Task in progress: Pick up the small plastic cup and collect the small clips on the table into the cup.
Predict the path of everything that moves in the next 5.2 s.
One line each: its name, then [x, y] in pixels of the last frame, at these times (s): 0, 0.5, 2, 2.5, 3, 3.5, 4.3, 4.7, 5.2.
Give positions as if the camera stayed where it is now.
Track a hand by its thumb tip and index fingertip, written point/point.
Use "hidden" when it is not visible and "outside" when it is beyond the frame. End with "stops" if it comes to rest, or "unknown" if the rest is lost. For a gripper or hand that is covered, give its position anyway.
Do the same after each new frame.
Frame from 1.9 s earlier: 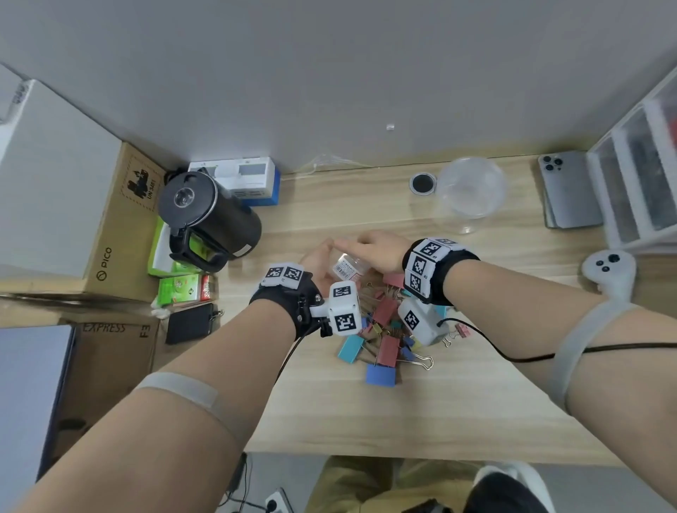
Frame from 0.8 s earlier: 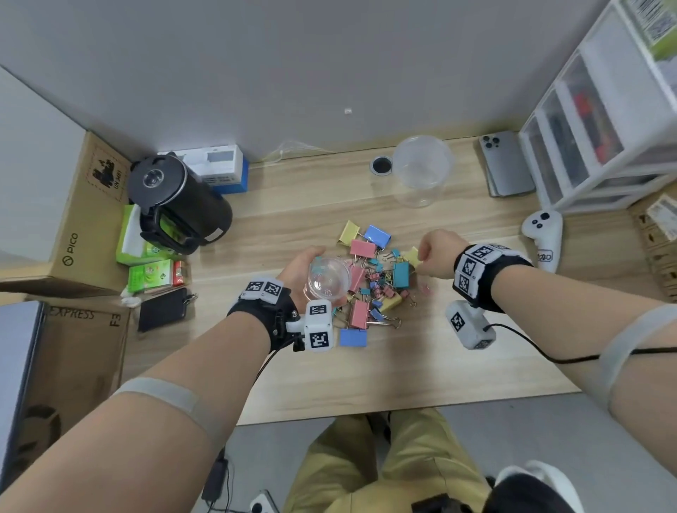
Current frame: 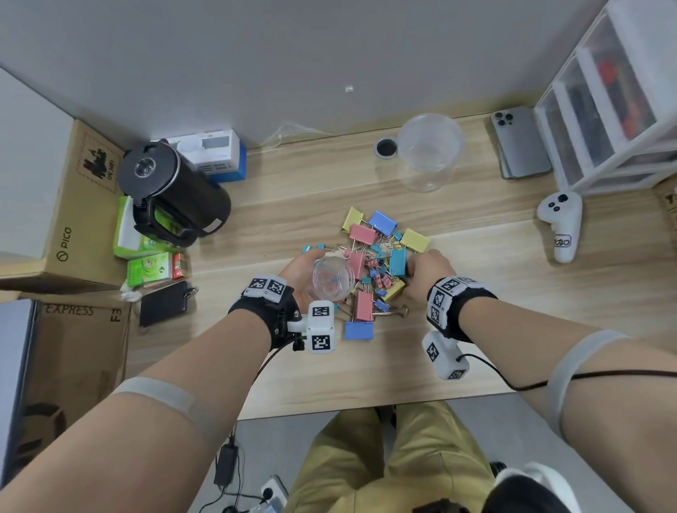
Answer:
small clear plastic cup: [332, 278] [325, 276] [322, 280] [323, 273] [328, 261] [327, 261] [327, 264] [331, 267] [323, 268]
large yellow binder clip: [394, 290] [394, 290] [394, 290] [394, 290] [394, 290] [394, 290] [394, 290] [394, 290] [399, 276]
bunch of small pink binder clips: hidden hidden [373, 271] [375, 255] [339, 237] [336, 244] [328, 267] [332, 271] [324, 273]
left hand: [326, 252]/[344, 270] [325, 250]/[342, 269] [313, 256]/[333, 272] [314, 249]/[334, 269] [305, 245]/[331, 257] [308, 243]/[326, 255] [311, 241]/[342, 258] [317, 243]/[348, 260] [309, 247]/[340, 263]
right hand: [406, 286]/[404, 276] [411, 277]/[413, 272] [377, 274]/[367, 269] [369, 254]/[373, 249] [339, 243]/[339, 239] [326, 255]/[322, 243] [417, 232]/[412, 230] [430, 272]/[428, 260] [399, 284]/[402, 276]

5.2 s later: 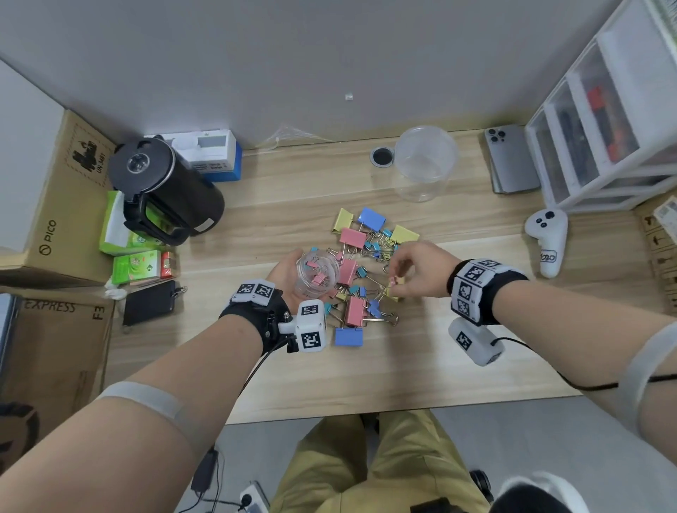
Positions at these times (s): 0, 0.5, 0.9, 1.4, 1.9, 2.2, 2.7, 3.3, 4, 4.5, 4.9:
small clear plastic cup: [316, 273] [305, 283] [304, 283] [309, 284] [308, 283] [306, 282] [303, 282] [304, 284] [308, 284] stops
large yellow binder clip: [396, 286] hidden hidden hidden hidden hidden hidden hidden hidden [409, 274] [409, 274]
bunch of small pink binder clips: [317, 278] [304, 290] [305, 288] [310, 289] [308, 288] [306, 287] [304, 287] [304, 289] stops
left hand: [303, 251]/[334, 269] [291, 262]/[321, 279] [294, 260]/[322, 278] [307, 261]/[329, 279] [306, 260]/[327, 279] [302, 260]/[326, 280] [296, 260]/[322, 278] [295, 263]/[321, 280] [303, 262]/[326, 280] stops
right hand: [392, 292]/[394, 284] [384, 302]/[373, 295] [378, 293]/[371, 278] [378, 294]/[365, 277] [372, 298]/[364, 282] [372, 298]/[364, 285] [379, 283]/[367, 283] [379, 299]/[363, 281] [370, 294]/[351, 283] [356, 301]/[344, 286] [368, 294]/[350, 290]

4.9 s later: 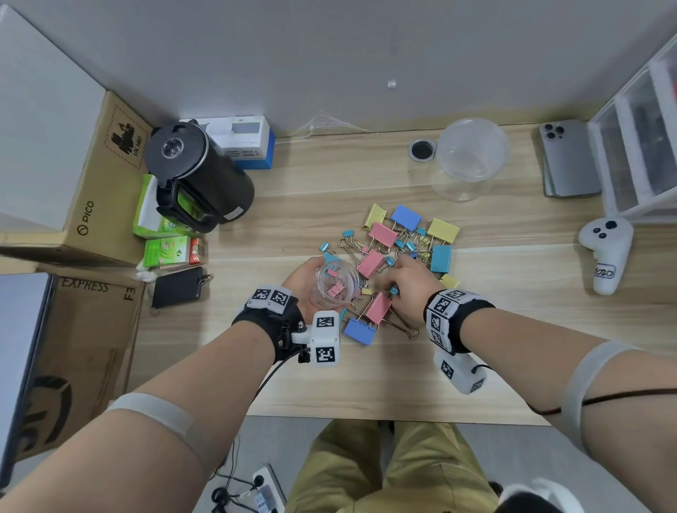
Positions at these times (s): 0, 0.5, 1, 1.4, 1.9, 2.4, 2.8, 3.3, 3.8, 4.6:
bunch of small blue binder clips: hidden hidden hidden hidden hidden [425, 303] [425, 303] [425, 303] [395, 296] [347, 285]
left hand: [334, 261]/[357, 282] [330, 263]/[352, 281] [326, 262]/[350, 281] [329, 262]/[354, 280] [332, 263]/[356, 282] [331, 260]/[356, 279] [344, 255]/[362, 266] [339, 257]/[360, 276] [339, 258]/[359, 278] [334, 256]/[361, 271]
right hand: [397, 297]/[378, 291] [403, 296]/[390, 287] [403, 276]/[403, 273] [406, 289]/[396, 279] [403, 289]/[399, 280] [391, 273]/[392, 266] [345, 274]/[347, 264] [420, 277]/[412, 274] [421, 297]/[420, 291] [366, 260]/[366, 252]

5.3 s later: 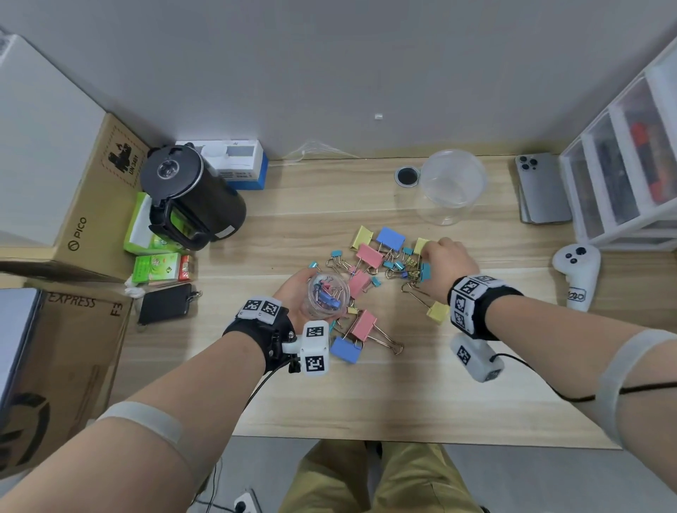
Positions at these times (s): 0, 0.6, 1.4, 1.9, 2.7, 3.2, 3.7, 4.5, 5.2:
small clear plastic cup: [328, 295] [345, 282] [348, 281] [346, 277] [343, 269] [340, 270] [337, 275] [330, 280] [327, 281]
large yellow binder clip: [421, 246] [426, 248] [438, 243] stops
large teal binder clip: [425, 272] [428, 276] hidden hidden hidden hidden [453, 276] stops
bunch of small blue binder clips: [329, 300] [345, 287] [349, 286] [347, 282] [344, 273] [340, 275] [339, 279] [332, 285] [328, 286]
bunch of small teal and blue binder clips: hidden hidden hidden hidden [390, 267] [390, 267] [382, 274] [368, 288] [369, 291]
left hand: [322, 270]/[344, 291] [340, 261]/[366, 281] [346, 256]/[369, 277] [341, 254]/[364, 275] [336, 245]/[361, 265] [335, 248]/[360, 267] [331, 252]/[356, 269] [328, 258]/[355, 273] [323, 258]/[347, 277]
right hand: [421, 282]/[426, 259] [419, 293]/[424, 266] [409, 282]/[404, 265] [396, 271]/[390, 256] [422, 264]/[411, 242] [389, 276]/[397, 250] [381, 300]/[383, 263] [367, 305]/[364, 271] [375, 294]/[361, 280]

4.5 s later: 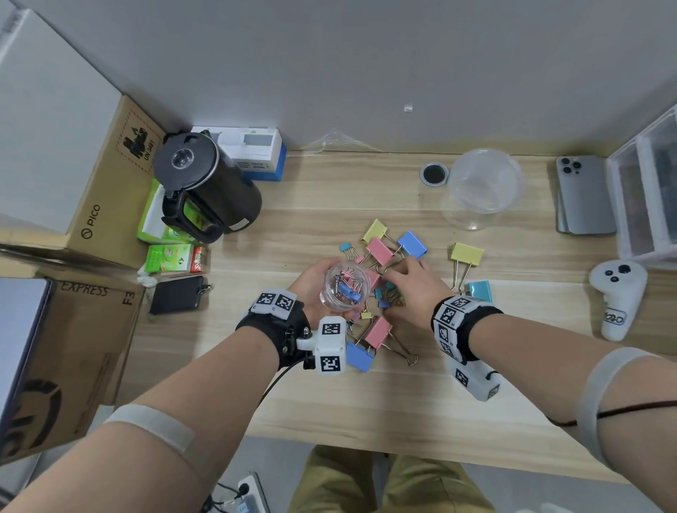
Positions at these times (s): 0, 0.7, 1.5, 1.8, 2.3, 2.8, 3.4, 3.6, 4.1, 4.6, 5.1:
small clear plastic cup: [346, 286] [342, 285] [347, 285] [347, 282] [349, 283] [335, 295] [326, 295] [328, 294] [329, 287] [332, 288] [334, 290]
bunch of small teal and blue binder clips: [385, 293] [386, 296] [395, 285] [384, 266] [349, 282] [336, 297] [327, 297] [330, 296] [330, 291] hidden hidden
bunch of small yellow binder clips: hidden hidden [385, 295] [385, 295] [385, 295] [385, 295] [388, 300] [390, 299] [398, 293] [401, 320] [399, 321]
left hand: [345, 261]/[374, 281] [340, 261]/[365, 283] [342, 262]/[371, 283] [343, 261]/[372, 281] [342, 261]/[368, 276] [332, 271]/[356, 294] [318, 272]/[343, 293] [321, 271]/[346, 292] [323, 267]/[350, 290] [327, 266]/[351, 287] [331, 269]/[354, 290]
right hand: [383, 311]/[382, 274] [392, 299]/[378, 283] [402, 289]/[396, 287] [381, 273]/[385, 266] [367, 262]/[362, 254] [397, 322]/[377, 282] [399, 301]/[388, 299] [402, 299]/[389, 299] [390, 300]/[389, 298] [409, 323]/[382, 314] [410, 325]/[396, 321]

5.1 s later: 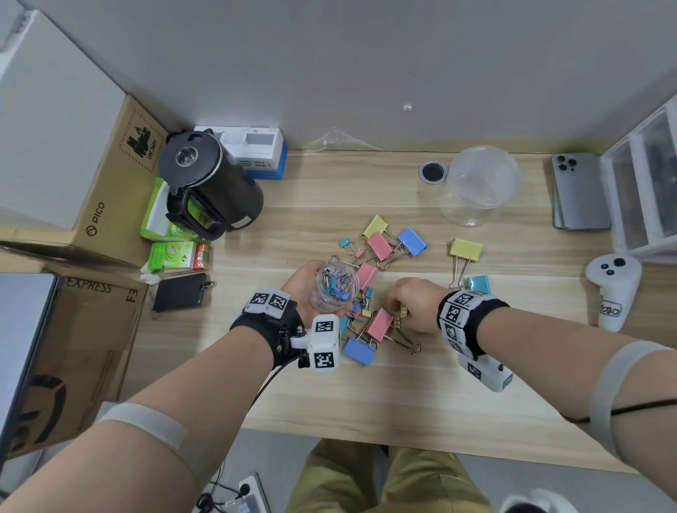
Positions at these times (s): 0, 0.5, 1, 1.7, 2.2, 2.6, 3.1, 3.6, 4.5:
small clear plastic cup: [336, 285] [338, 285] [336, 286] [343, 287] [338, 287] [328, 293] [321, 303] [307, 304] [310, 304]
large pink binder clip: [379, 325] [379, 325] [379, 325] [379, 325] [379, 325] [375, 329] hidden hidden [404, 324]
large blue binder clip: [359, 351] [359, 351] [359, 351] [359, 351] [359, 351] [359, 351] [385, 355] stops
bunch of small yellow binder clips: [400, 314] [396, 317] [393, 316] [366, 258] [336, 290] [325, 295] [318, 305] [302, 306] [304, 307]
left hand: [333, 264]/[356, 284] [334, 264]/[358, 284] [331, 265]/[355, 285] [340, 267]/[363, 284] [340, 264]/[358, 278] [318, 271]/[343, 290] [310, 281]/[336, 302] [298, 282]/[324, 300] [299, 282]/[323, 299]
right hand: [411, 319]/[397, 315] [403, 319]/[391, 312] [398, 321]/[379, 310] [369, 267]/[371, 259] [359, 279]/[340, 277] [364, 315]/[376, 305] [374, 312]/[371, 296] [374, 305]/[370, 301] [388, 296]/[395, 271]

